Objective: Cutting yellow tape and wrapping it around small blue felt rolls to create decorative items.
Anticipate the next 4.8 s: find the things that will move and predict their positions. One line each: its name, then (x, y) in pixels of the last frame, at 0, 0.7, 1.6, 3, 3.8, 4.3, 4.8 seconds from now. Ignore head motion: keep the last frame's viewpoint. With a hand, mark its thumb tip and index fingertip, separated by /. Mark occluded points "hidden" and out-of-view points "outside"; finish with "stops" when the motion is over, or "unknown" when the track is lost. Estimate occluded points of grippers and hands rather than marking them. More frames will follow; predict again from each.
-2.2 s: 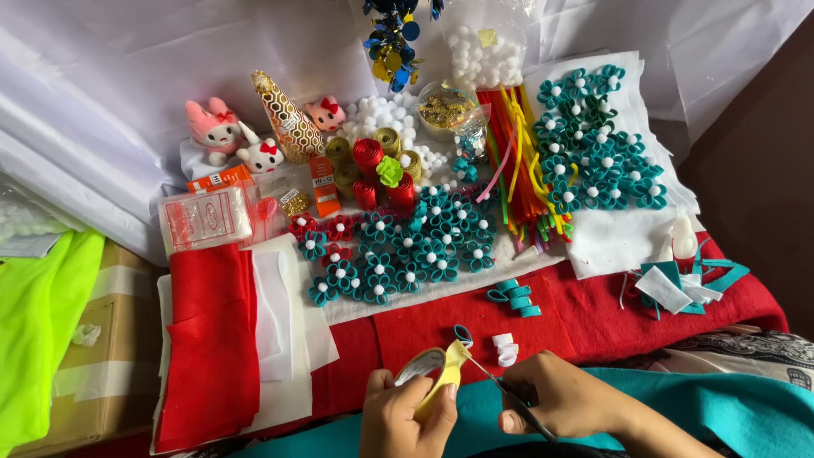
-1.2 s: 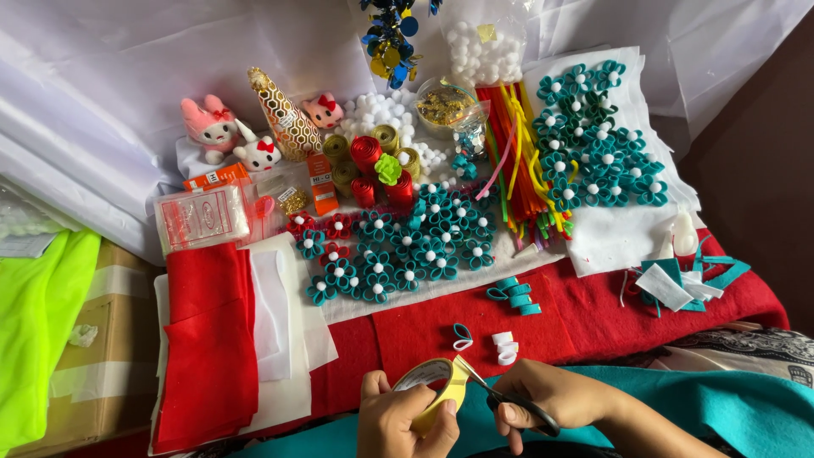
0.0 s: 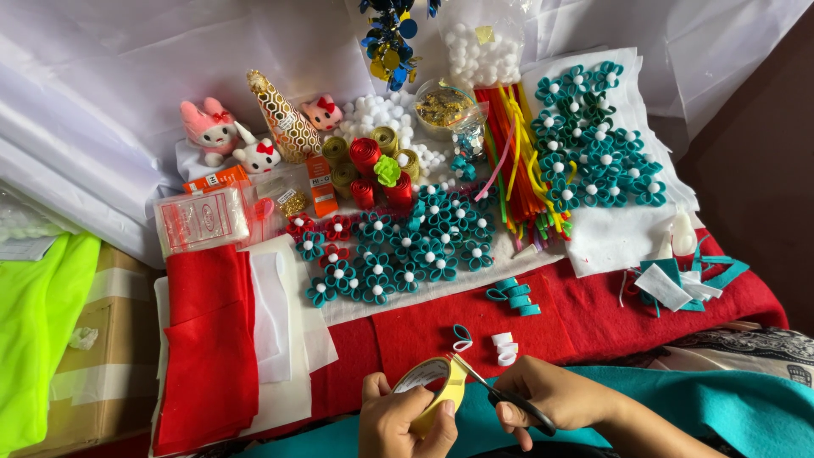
yellow tape roll: (430, 384) (430, 384) (429, 383) (362, 375) stops
black-handled scissors: (499, 396) (499, 395) (501, 396) (482, 380) (494, 395) (561, 334) (601, 320)
thin yellow tape strip: hidden hidden hidden (443, 376) (440, 359) (444, 351) (454, 357)
left hand: (449, 403)/(422, 429) (448, 402)/(423, 428) (446, 403)/(426, 424) (437, 377)/(428, 340) (421, 369)/(415, 339) (423, 372)/(419, 337) (420, 365)/(429, 338)
right hand: (499, 411)/(517, 430) (495, 414)/(528, 433) (497, 417)/(530, 422) (477, 408)/(507, 374) (489, 438)/(519, 414) (574, 354)/(576, 332) (619, 336)/(621, 316)

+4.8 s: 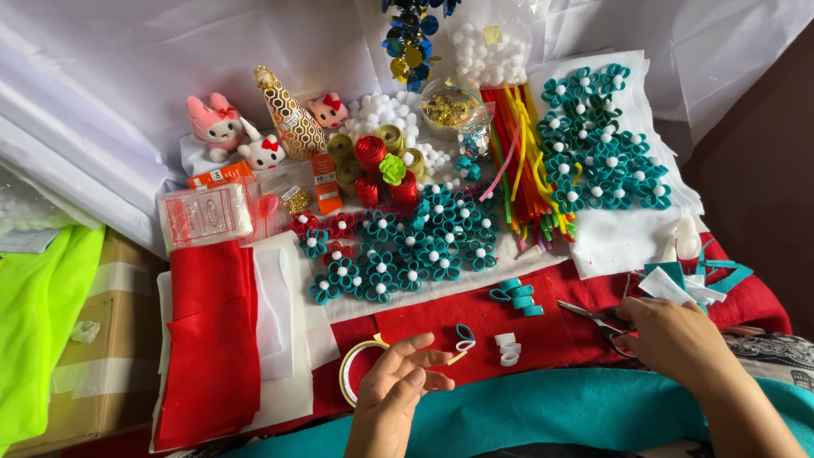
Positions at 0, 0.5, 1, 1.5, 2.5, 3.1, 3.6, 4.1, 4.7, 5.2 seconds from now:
black-handled scissors: (603, 323) (626, 322) (552, 382) (541, 380) (526, 396) (521, 395) (522, 395) (565, 338) (598, 330) (602, 335)
thin yellow tape strip: (457, 358) (468, 363) (495, 366) (481, 361) (489, 364) (493, 363) (490, 365) (480, 364) (478, 356) (494, 375)
left hand: (423, 365)/(431, 339) (413, 382)/(438, 342) (389, 391)/(453, 348) (375, 388)/(441, 343) (381, 385)/(446, 344) (386, 384)/(450, 344) (383, 385)/(447, 344) (372, 380)/(439, 341) (383, 372)/(441, 338) (424, 395)/(467, 356)
right hand: (620, 339)/(622, 319) (643, 345)/(648, 325) (569, 414)/(562, 410) (531, 403)/(532, 388) (536, 432)/(506, 427) (530, 430)/(508, 428) (528, 431)/(516, 428) (553, 360)/(566, 347) (593, 345)/(602, 341) (496, 376)/(496, 376)

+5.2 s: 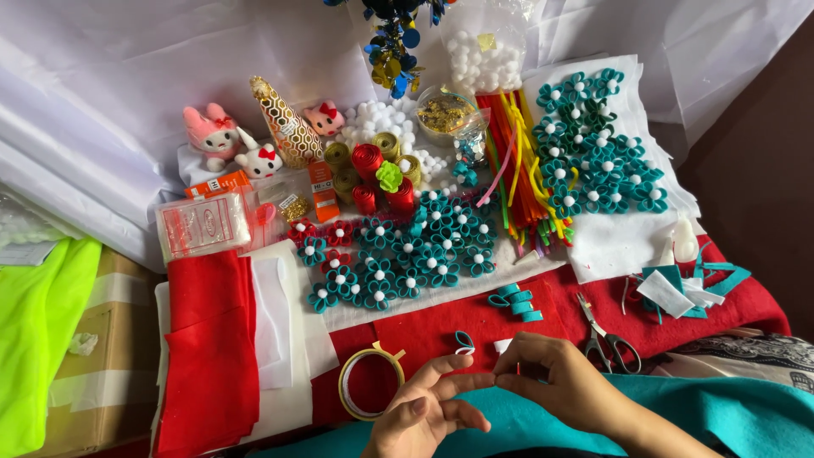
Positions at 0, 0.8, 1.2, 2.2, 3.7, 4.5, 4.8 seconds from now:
white felt loop: (464, 351) (464, 351) (464, 353) (465, 362) (472, 370) (449, 355) (451, 361)
thin yellow tape strip: (495, 379) (492, 363) (493, 362) (484, 362) hidden (461, 351) (464, 359)
left hand: (425, 401)/(467, 361) (467, 365)/(457, 332) (464, 359)/(462, 335) (473, 364)/(461, 334) (482, 376)/(471, 343) (454, 357)/(453, 349) (461, 365)/(460, 357)
right hand: (497, 380)/(497, 380) (497, 363)/(495, 364) (496, 365)/(492, 362) (488, 364)/(489, 364) (485, 378)/(489, 371) (502, 345)/(501, 334) (471, 360)/(472, 356)

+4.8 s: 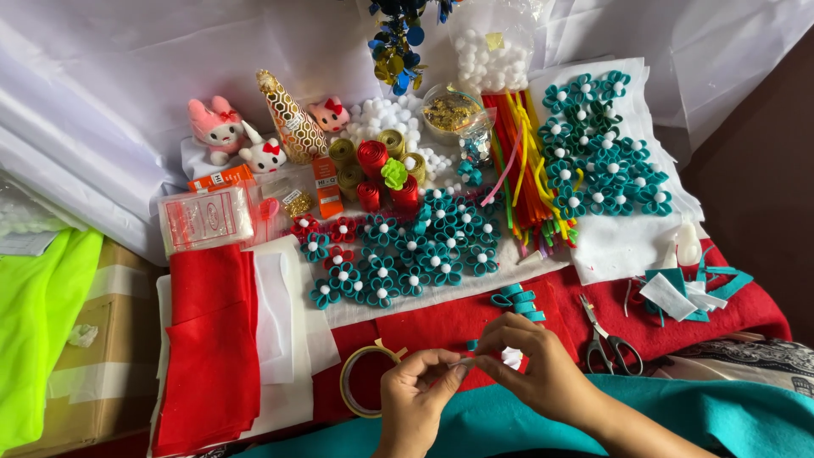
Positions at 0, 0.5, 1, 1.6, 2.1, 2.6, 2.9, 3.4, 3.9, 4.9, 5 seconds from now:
white felt loop: (457, 364) (463, 362) (453, 363) (457, 363) (465, 369) (462, 371) (466, 368) (468, 359) (471, 359) (478, 375) (478, 375)
teal felt loop: (473, 345) (473, 345) (473, 345) (486, 335) (493, 350) (491, 368) (492, 363) (486, 361) (480, 364) (479, 381) (480, 381)
left hand: (464, 368)/(463, 359) (467, 369)/(463, 363) (461, 364)/(450, 364) (466, 370)/(460, 357) (475, 374)/(466, 370) (473, 374)/(465, 370) (479, 376)/(470, 360) (470, 375)/(466, 351) (491, 382)/(470, 357) (474, 387)/(472, 373) (475, 388)/(473, 374)
right hand: (474, 362)/(475, 359) (475, 362)/(480, 363) (487, 349)/(478, 335) (489, 342)/(483, 326) (489, 362)/(487, 346) (487, 374)/(486, 370) (481, 373)/(484, 361) (501, 362)/(478, 349) (487, 366)/(479, 347) (495, 386)/(486, 371) (492, 389)/(482, 373)

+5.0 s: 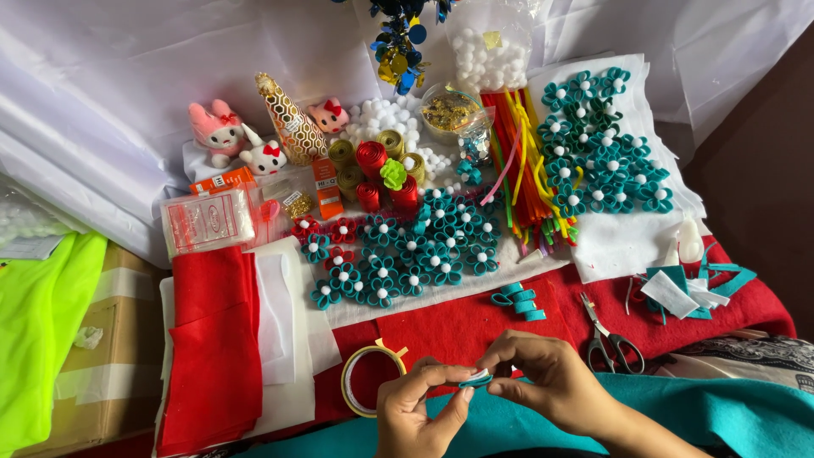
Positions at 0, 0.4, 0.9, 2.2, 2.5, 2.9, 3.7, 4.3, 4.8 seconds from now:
yellow tape roll: (374, 380) (374, 380) (374, 380) (374, 380) (374, 380) (374, 378) (392, 379) (400, 377) (375, 374)
white felt loop: (476, 375) (476, 375) (474, 372) (469, 360) (454, 351) (446, 334) stops
teal felt loop: (476, 382) (476, 380) (475, 377) (469, 366) (454, 356) (445, 341) stops
short yellow tape piece: (402, 351) (402, 351) (402, 351) (402, 351) (406, 353) (410, 356) (418, 361) (428, 363) (427, 361)
left hand: (473, 388)/(470, 374) (479, 386)/(469, 373) (474, 382)/(462, 374) (471, 371)/(464, 355) (460, 363)/(452, 342) (422, 365)/(412, 338) (424, 405)/(388, 327) (426, 401)/(399, 325) (440, 395)/(398, 337)
right hand: (489, 389)/(480, 373) (485, 379)/(480, 374) (488, 379)/(484, 369) (484, 370)/(476, 332) (464, 355)/(458, 349) (453, 337)/(449, 335) (437, 359)/(436, 347) (430, 365)/(434, 365) (444, 365)/(448, 369)

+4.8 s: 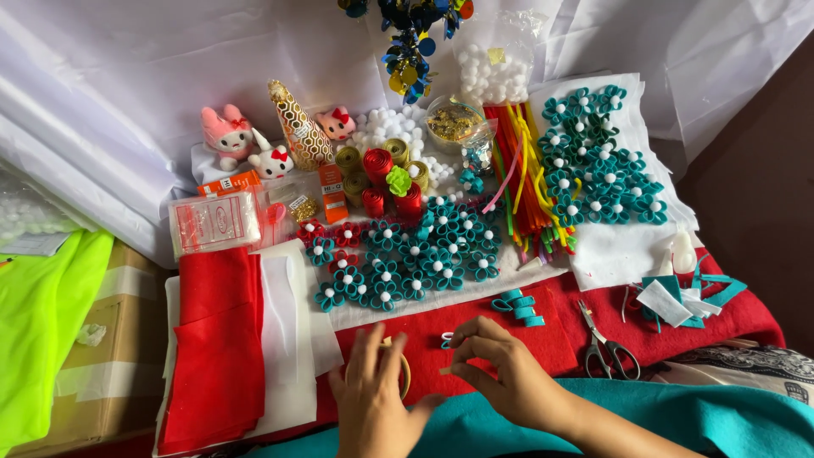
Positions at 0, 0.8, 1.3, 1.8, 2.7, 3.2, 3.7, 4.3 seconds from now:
black-handled scissors: (603, 343) (595, 334) (607, 332) (549, 415) (530, 411) (525, 407) (517, 394) (490, 388)
short yellow tape piece: (433, 361) (431, 356) (457, 352) (488, 364) (496, 372) (494, 372) (455, 334) (442, 320)
left hand: (443, 398)/(403, 339) (428, 367)/(429, 362) (454, 370)/(457, 356) (483, 376)/(490, 372) (490, 377)/(494, 379) (490, 376)/(492, 380) (498, 383)/(460, 334) (483, 370)/(440, 318)
right hand: (450, 366)/(454, 370) (586, 338)/(605, 349) (603, 349)/(624, 360) (543, 432)/(527, 420) (513, 438)/(530, 432) (509, 438)/(552, 428) (498, 436)/(536, 414) (513, 404)/(510, 376)

